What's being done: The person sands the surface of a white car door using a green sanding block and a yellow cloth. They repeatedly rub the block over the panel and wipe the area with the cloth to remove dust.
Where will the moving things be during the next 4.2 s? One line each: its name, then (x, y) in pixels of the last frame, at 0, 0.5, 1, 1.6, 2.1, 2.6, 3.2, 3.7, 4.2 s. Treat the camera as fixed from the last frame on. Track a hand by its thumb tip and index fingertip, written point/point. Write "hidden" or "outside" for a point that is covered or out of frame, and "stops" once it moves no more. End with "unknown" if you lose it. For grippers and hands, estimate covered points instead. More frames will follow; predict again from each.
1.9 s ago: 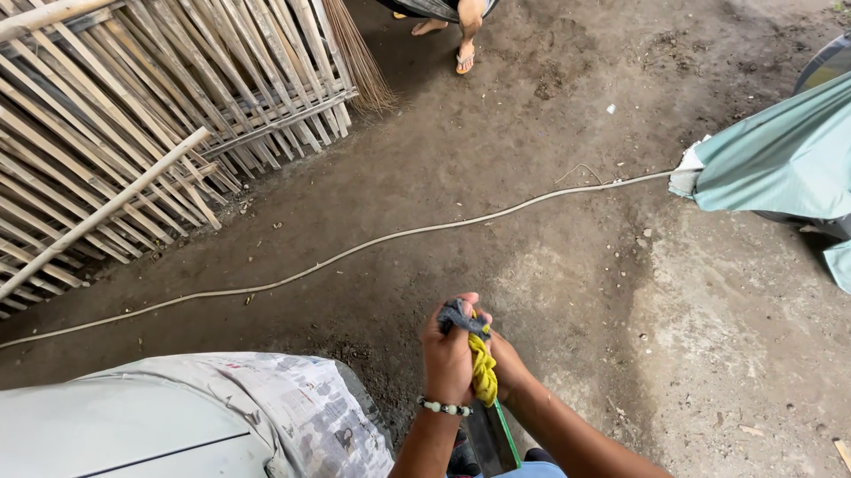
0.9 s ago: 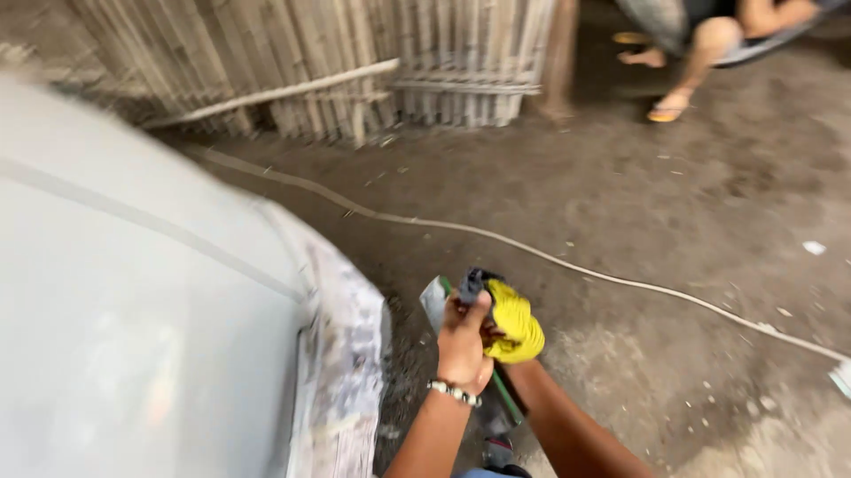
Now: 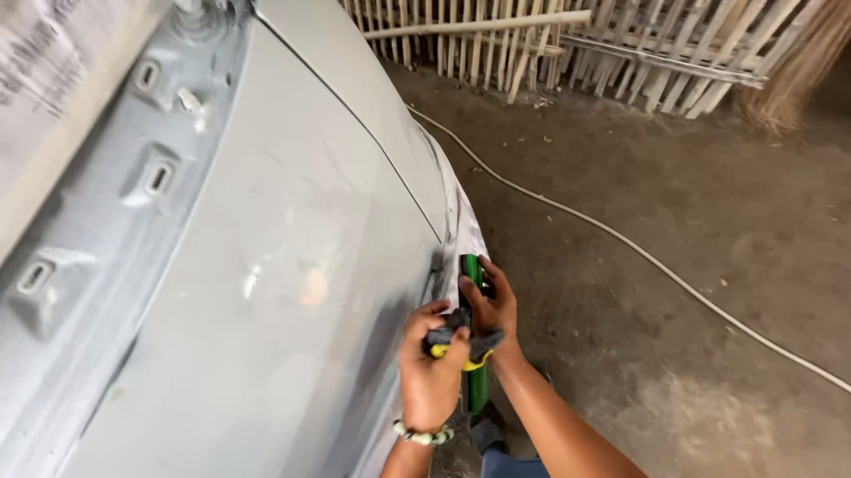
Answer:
green sanding block: (475, 325) (447, 309) (446, 304) (452, 312) (438, 291) (459, 317) (445, 292) (444, 280) (437, 290)
yellow and gray cloth: (460, 344) (426, 338) (429, 333) (424, 332) (424, 322) (422, 337) (422, 331) stops
left hand: (469, 330)/(449, 326) (441, 338)/(427, 323) (442, 336)/(430, 316) (440, 333)/(428, 314) stops
right hand: (464, 278)/(478, 257) (442, 273)/(462, 253) (441, 272)/(461, 257) (452, 268)/(474, 252) (435, 271)/(457, 253) (454, 273)/(476, 251) (437, 300)/(451, 258) (434, 300)/(448, 258) (427, 313)/(449, 262)

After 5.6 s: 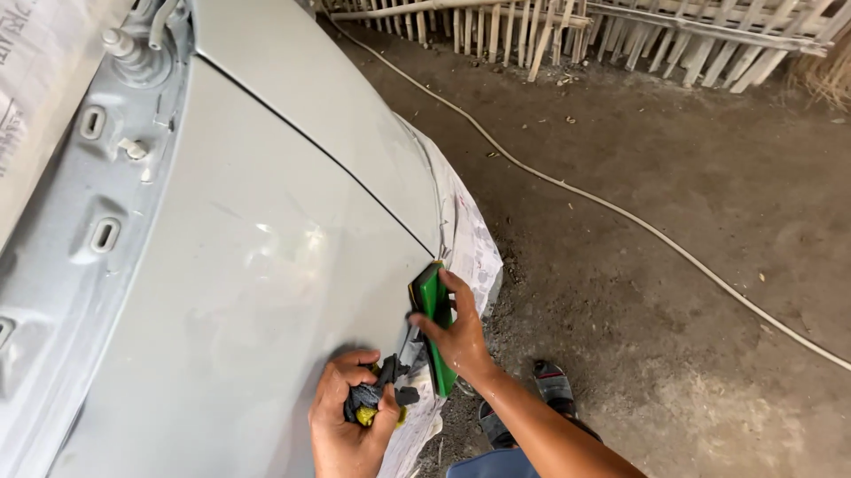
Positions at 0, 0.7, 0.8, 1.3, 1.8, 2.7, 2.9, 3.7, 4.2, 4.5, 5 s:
green sanding block: (433, 328) (523, 380) (539, 379) (522, 378) (522, 377) (523, 371) (519, 377) (430, 344) (370, 346) (361, 343) (345, 353)
yellow and gray cloth: (374, 402) (380, 374) (381, 371) (385, 356) (379, 366) (365, 388) (364, 393) (348, 433) (340, 449) (328, 452) (324, 461)
left hand: (389, 389)/(371, 382) (445, 293)/(441, 267) (453, 316)/(455, 284) (424, 320)/(410, 296) (422, 321)/(409, 295) (364, 377)/(346, 328) (351, 366)/(329, 323) (334, 413)/(326, 360) (323, 430)/(312, 377) (311, 434)/(302, 382) (316, 443)/(296, 399)
right hand: (411, 319)/(440, 272) (498, 343)/(510, 301) (514, 339)/(522, 301) (488, 345)/(488, 304) (486, 344)/(487, 304) (491, 326)/(488, 293) (487, 331)/(484, 296) (397, 320)/(415, 276) (352, 336)/(363, 302) (350, 352)/(349, 322) (336, 375)/(337, 337)

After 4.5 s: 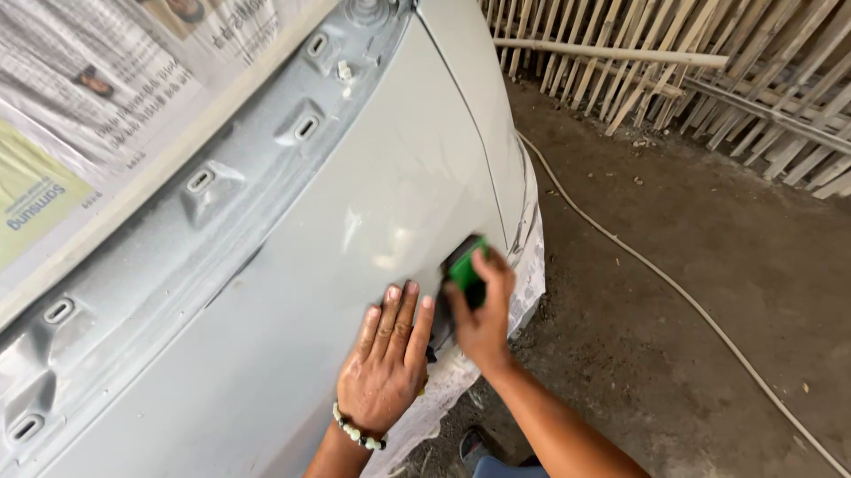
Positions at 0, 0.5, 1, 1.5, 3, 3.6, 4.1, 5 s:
green sanding block: (464, 289) (452, 292) (448, 310) (449, 301) (572, 358) (529, 325) (500, 302) (544, 331)
yellow and gray cloth: (427, 361) (425, 365) (427, 393) (423, 398) hidden (488, 331) (490, 315) (493, 281)
left hand: (413, 346)/(423, 299) (416, 353)/(420, 308) (422, 363)/(421, 321) (422, 380)/(408, 338) (518, 298)/(521, 281) (499, 284)/(492, 269) (479, 309)/(479, 292) (494, 239)/(496, 203)
right hand: (447, 297)/(464, 267) (436, 309)/(453, 276) (443, 306)/(462, 271) (427, 298)/(451, 256) (568, 308)/(577, 289) (518, 278)/(530, 257) (497, 259)/(518, 238) (550, 283)/(563, 266)

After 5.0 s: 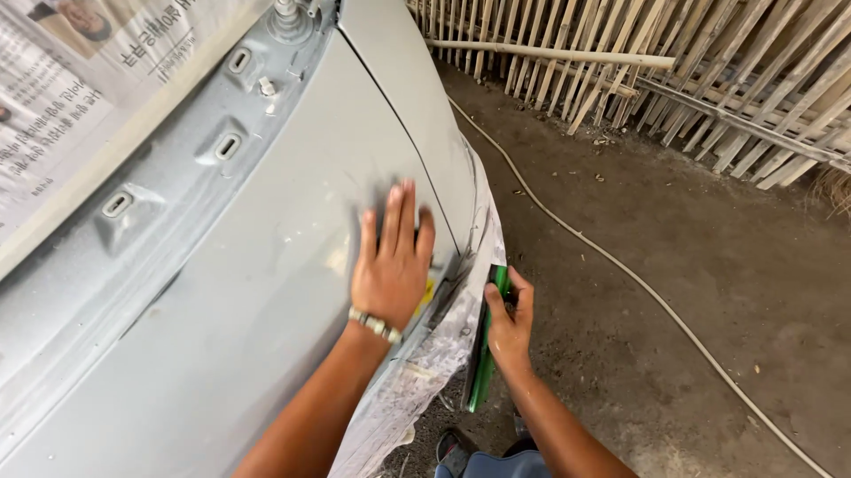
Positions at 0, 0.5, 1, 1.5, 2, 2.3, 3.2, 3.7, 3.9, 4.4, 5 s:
green sanding block: (485, 339) (533, 370) (468, 447) outside outside outside outside outside outside outside outside
yellow and gray cloth: (423, 292) (433, 367) (444, 438) outside outside outside outside outside outside outside outside
left hand: (423, 248)/(423, 211) (441, 301)/(457, 276) (464, 441)/(421, 409) outside outside outside outside (330, 421)/(336, 393) (267, 463)/(283, 428) outside/(239, 477) outside/(247, 476)
right hand: (490, 290)/(505, 272) (535, 306)/(538, 294) (447, 375)/(428, 374) (396, 472)/outside (404, 464)/(395, 474) (404, 447)/(394, 457) outside (375, 457)/(351, 460) (368, 460)/(351, 454) outside/(294, 469) (280, 466)/(322, 441)

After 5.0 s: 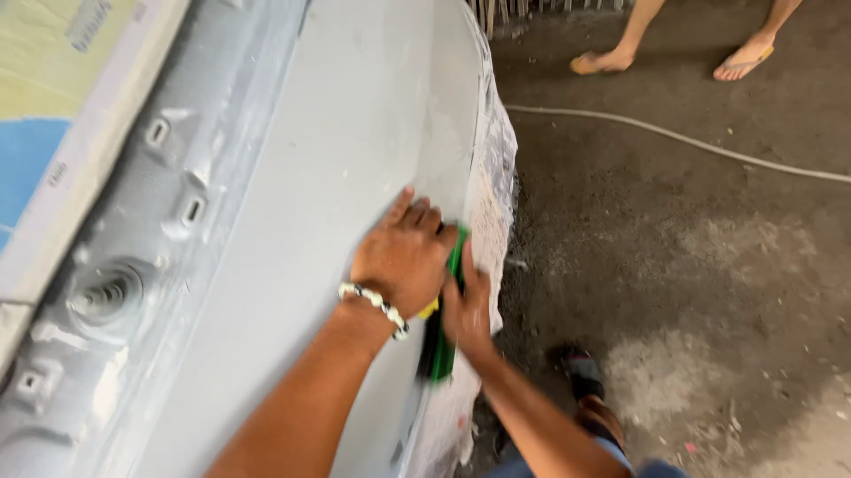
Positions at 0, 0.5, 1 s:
green sanding block: (444, 308) (450, 282) (440, 330)

